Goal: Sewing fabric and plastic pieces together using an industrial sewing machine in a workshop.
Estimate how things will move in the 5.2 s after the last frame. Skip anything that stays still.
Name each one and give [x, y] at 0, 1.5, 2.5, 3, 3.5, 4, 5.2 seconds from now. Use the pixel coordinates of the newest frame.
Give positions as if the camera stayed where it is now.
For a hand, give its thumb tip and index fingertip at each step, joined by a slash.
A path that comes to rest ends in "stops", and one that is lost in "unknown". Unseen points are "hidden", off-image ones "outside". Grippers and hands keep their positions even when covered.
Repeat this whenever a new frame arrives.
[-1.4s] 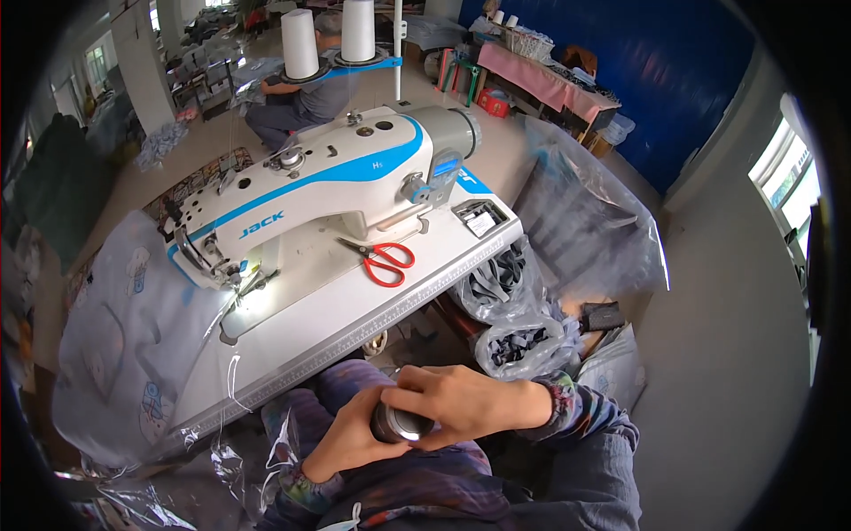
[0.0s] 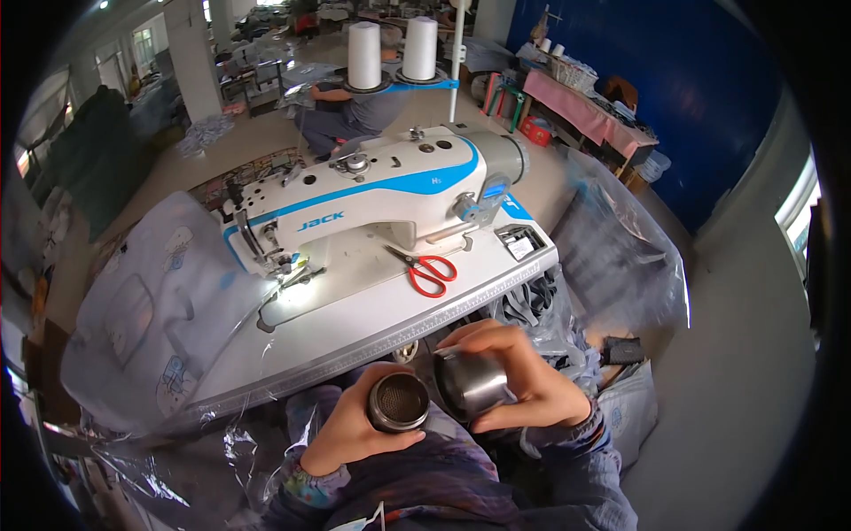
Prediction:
dark blue thermos bottle: [398, 404] [168, 499] [386, 412] [388, 408] [393, 400] [398, 402] [401, 383]
steel thermos lid: [472, 381] outside [438, 390] [412, 404] [412, 387] [407, 392] [384, 300]

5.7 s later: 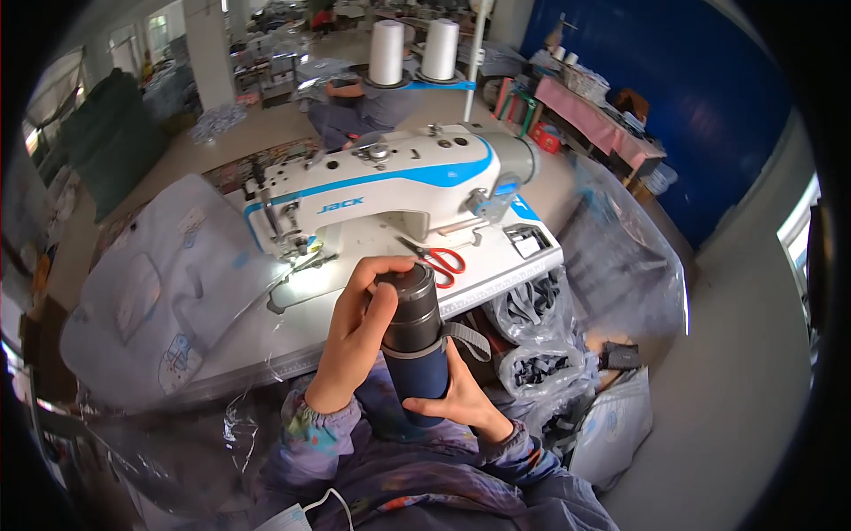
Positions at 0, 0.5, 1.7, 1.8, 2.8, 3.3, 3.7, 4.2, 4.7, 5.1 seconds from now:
dark blue thermos bottle: [418, 369] [467, 372] hidden hidden hidden hidden hidden hidden hidden hidden
steel thermos lid: [408, 291] [456, 317] hidden hidden hidden hidden hidden hidden hidden hidden
left hand: [395, 290]/[404, 260] [496, 361]/[472, 296] [403, 315]/[423, 290] [409, 312]/[429, 289] [404, 319]/[433, 291] [414, 320]/[441, 291] [504, 376]/[506, 340] [301, 339]/[291, 313] [226, 424]/[212, 411] [226, 392]/[214, 377]
right hand: [404, 406]/[420, 333] [440, 410]/[467, 339] unknown

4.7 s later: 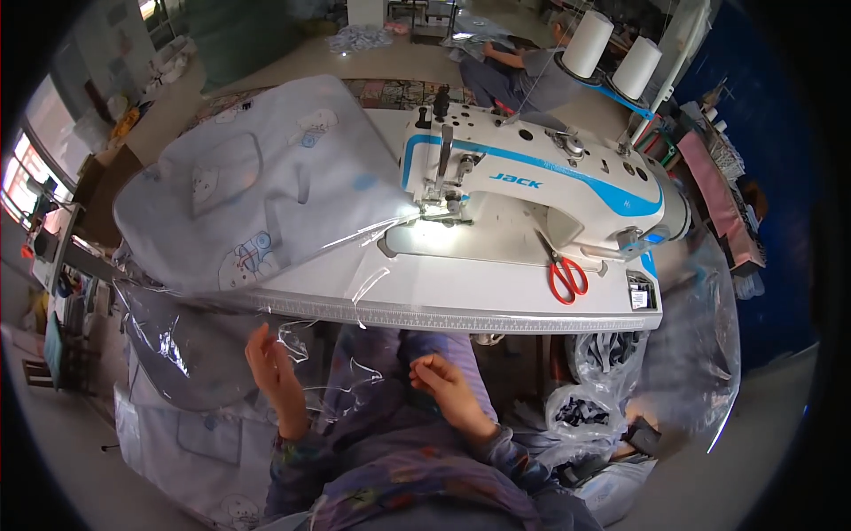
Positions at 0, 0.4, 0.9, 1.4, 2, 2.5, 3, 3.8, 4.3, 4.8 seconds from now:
left hand: [277, 346]/[267, 327] [295, 315]/[288, 294] [330, 282]/[326, 264] [249, 311]/[252, 298] [239, 350]/[218, 298] unknown
right hand: [421, 367]/[413, 366] [419, 371]/[412, 365] [418, 373]/[413, 366] [465, 407]/[419, 353] [644, 458]/[630, 451] [509, 458]/[522, 369] [322, 460]/[242, 383] [705, 492]/[689, 488] unknown

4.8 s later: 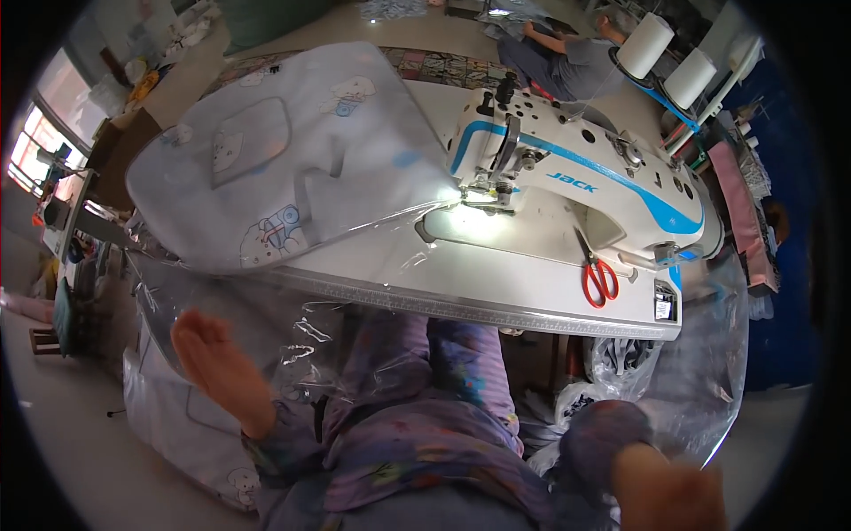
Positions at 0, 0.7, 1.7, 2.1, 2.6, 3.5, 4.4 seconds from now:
grey printed fabric and clear plastic cover: [279, 179] [281, 194] [286, 203] [286, 207] [288, 205] [259, 250] [292, 231]
left hand: [183, 340]/[188, 312] [215, 302]/[206, 293] [190, 286]/[198, 302] [193, 275]/[199, 294] [200, 261]/[208, 276] [235, 372]/[228, 360] [166, 374]/[175, 373]
right hand: outside [386, 369]/[380, 366] [398, 404]/[393, 401] [401, 395]/[395, 391] [413, 369]/[409, 366] [403, 407]/[394, 409] [400, 415]/[397, 410]

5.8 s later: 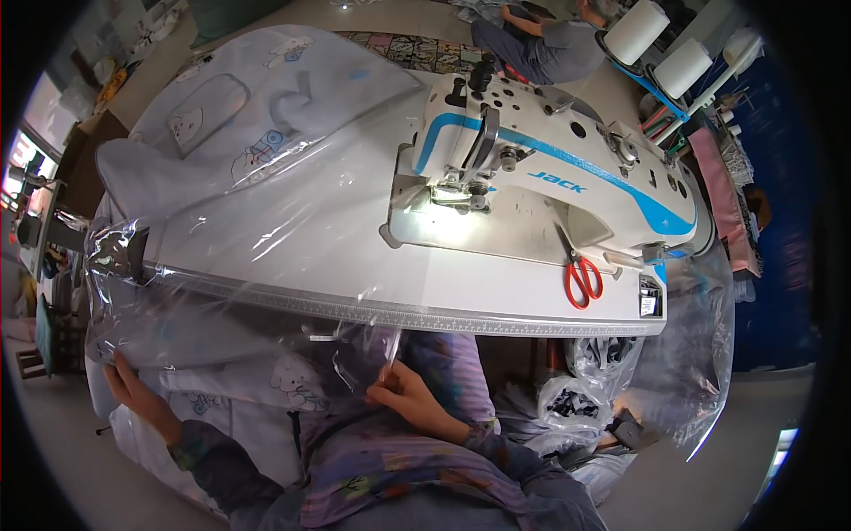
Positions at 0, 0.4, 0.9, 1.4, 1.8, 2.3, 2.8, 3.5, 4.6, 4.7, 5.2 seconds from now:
left hand: [115, 357]/[124, 355] [119, 329]/[125, 324] [214, 336]/[211, 326] [223, 319]/[211, 306] [176, 367]/[180, 362] [136, 406]/[140, 396] [144, 375]/[159, 381] [159, 319]/[177, 330] [408, 307]/[417, 279] [410, 302]/[420, 275] [414, 261]/[427, 238]
right hand: [373, 391]/[378, 389] [372, 383]/[374, 380] [362, 384]/[366, 383] [359, 402]/[358, 399] [376, 413]/[377, 409] [374, 433]/[374, 427] [381, 400]/[383, 396] [379, 369]/[369, 360] [366, 372]/[358, 363] [367, 370]/[358, 360] [394, 343]/[397, 305]

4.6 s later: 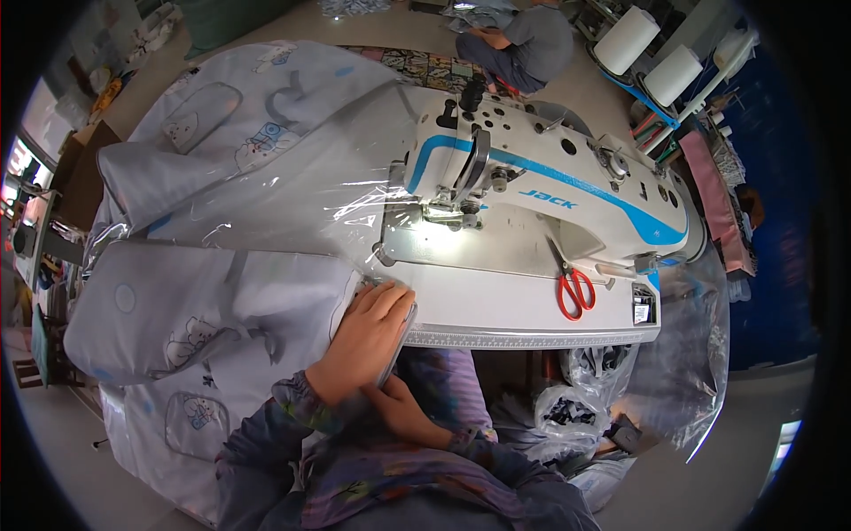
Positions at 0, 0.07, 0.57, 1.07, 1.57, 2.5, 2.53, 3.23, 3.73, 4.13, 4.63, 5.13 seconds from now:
grey printed fabric and clear plastic cover: [233, 265] [233, 265] [239, 249] [238, 242] [240, 236] [242, 228] [241, 228] [240, 222] [242, 210] [235, 219] stops
red-handled scissors: [572, 287] [572, 287] [572, 287] [572, 287] [572, 287] [572, 287] [572, 287] [572, 287] [572, 287] [563, 284] [445, 298] [412, 251]
left hand: [402, 324]/[411, 296] [405, 319]/[414, 292] [408, 278]/[420, 256] [412, 265]/[421, 239] [411, 244]/[416, 221] [420, 235]/[416, 208] [420, 234]/[416, 207] [418, 236]/[415, 201] [408, 203]/[410, 186] [399, 214]/[408, 200] [403, 206]/[402, 198] [401, 204]/[408, 190]
right hand: [363, 387]/[354, 379] [364, 386]/[355, 376] [389, 359]/[392, 322] [433, 265]/[432, 238] [431, 250]/[433, 232] [481, 216]/[482, 217] [479, 218]/[480, 220] [707, 221]/[710, 227] [608, 295]/[608, 288] [573, 299]/[576, 272] [459, 295]/[442, 285] [429, 227]/[408, 245]

